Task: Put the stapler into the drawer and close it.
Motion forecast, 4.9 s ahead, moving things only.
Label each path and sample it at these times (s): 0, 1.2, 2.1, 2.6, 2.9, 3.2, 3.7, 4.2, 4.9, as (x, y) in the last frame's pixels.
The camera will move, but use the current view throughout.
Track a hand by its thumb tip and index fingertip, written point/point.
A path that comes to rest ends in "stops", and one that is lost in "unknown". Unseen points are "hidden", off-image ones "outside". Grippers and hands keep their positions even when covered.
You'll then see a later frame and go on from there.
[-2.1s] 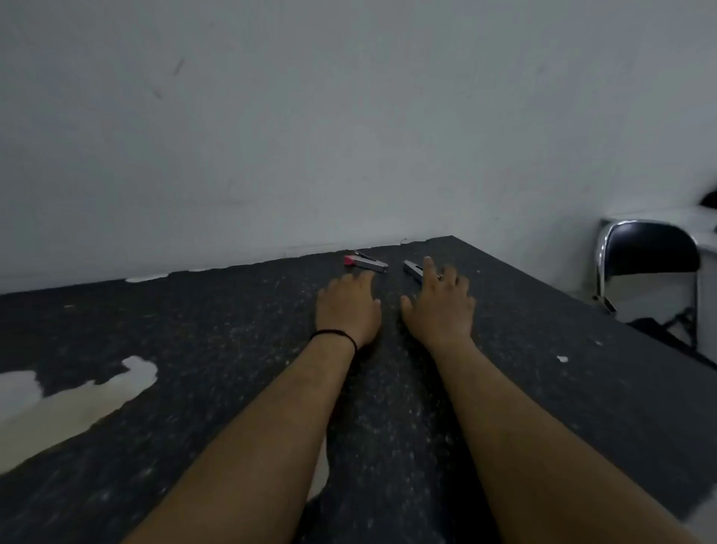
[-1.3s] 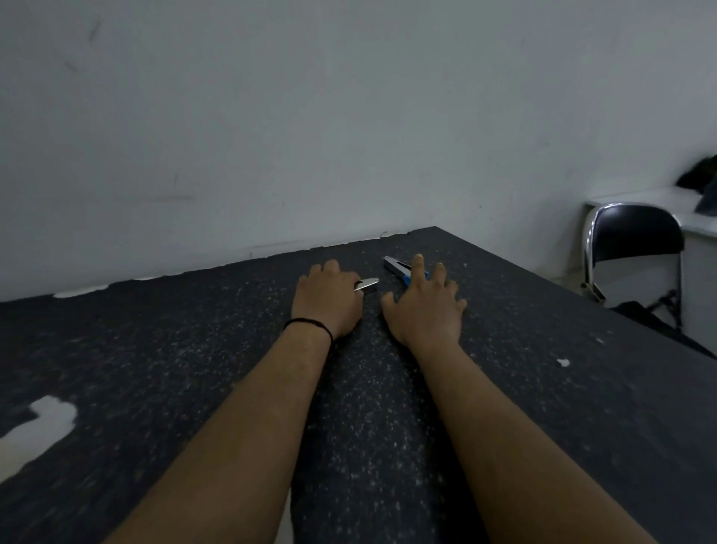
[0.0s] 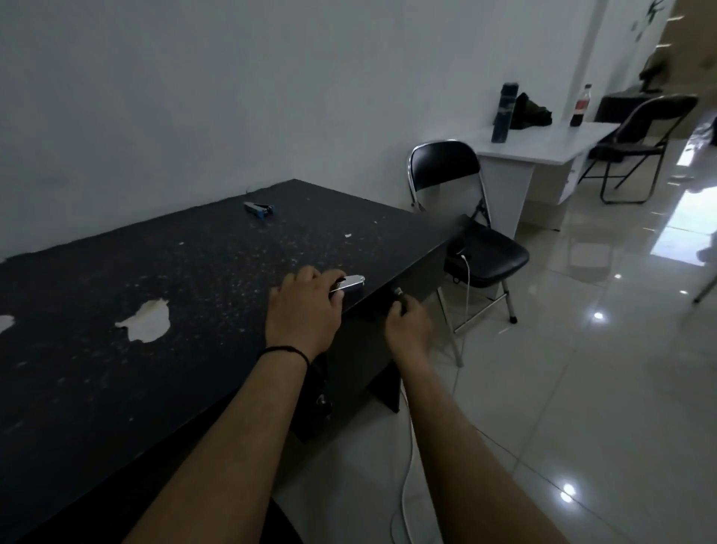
red and silver stapler: (344, 285) (373, 302) (406, 300) (418, 308) (422, 335) (410, 349) hidden hidden hidden
black desk drawer: (381, 320) (411, 327) (418, 322) (431, 333) (436, 342) (431, 339) (409, 318) (378, 331) (378, 331)
left hand: (339, 289)/(338, 270) (374, 306)/(374, 283) (389, 303)/(402, 288) (397, 301)/(407, 301) (406, 320)/(410, 324) (394, 330)/(399, 327) (339, 284)/(334, 272) (311, 281)/(295, 271) (232, 237)/(213, 230)
right hand: (402, 306)/(406, 298) (439, 316)/(438, 307) (435, 320)/(429, 323) (446, 351)/(443, 340) (451, 357)/(447, 345) (448, 356)/(445, 346) (429, 328)/(424, 321) (383, 265)/(397, 242) (248, 218)/(261, 193)

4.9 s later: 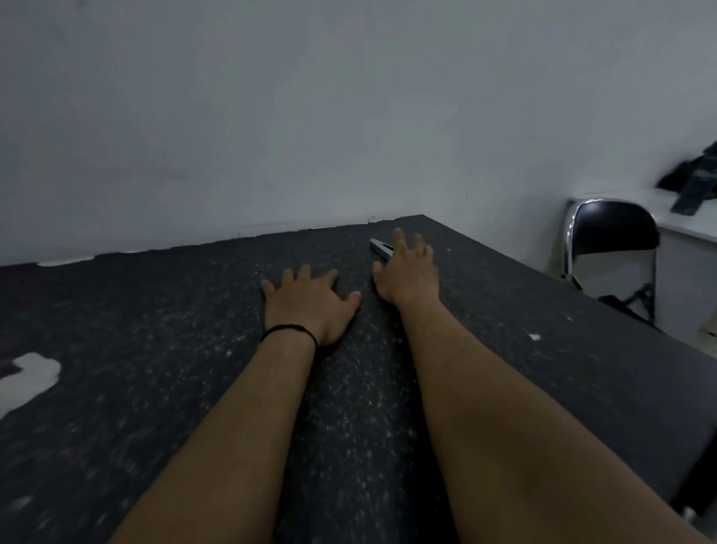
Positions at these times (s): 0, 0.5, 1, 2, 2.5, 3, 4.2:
blue and silver stapler: (383, 250) (386, 287) (534, 367) (666, 531) outside hidden hidden
left hand: (360, 292)/(332, 272) (347, 303)/(335, 315) (573, 381)/(562, 419) outside/(701, 511) outside outside outside/(591, 449)
right hand: (378, 264)/(400, 233) (406, 306)/(398, 293) (609, 479)/(607, 398) outside outside outside outside

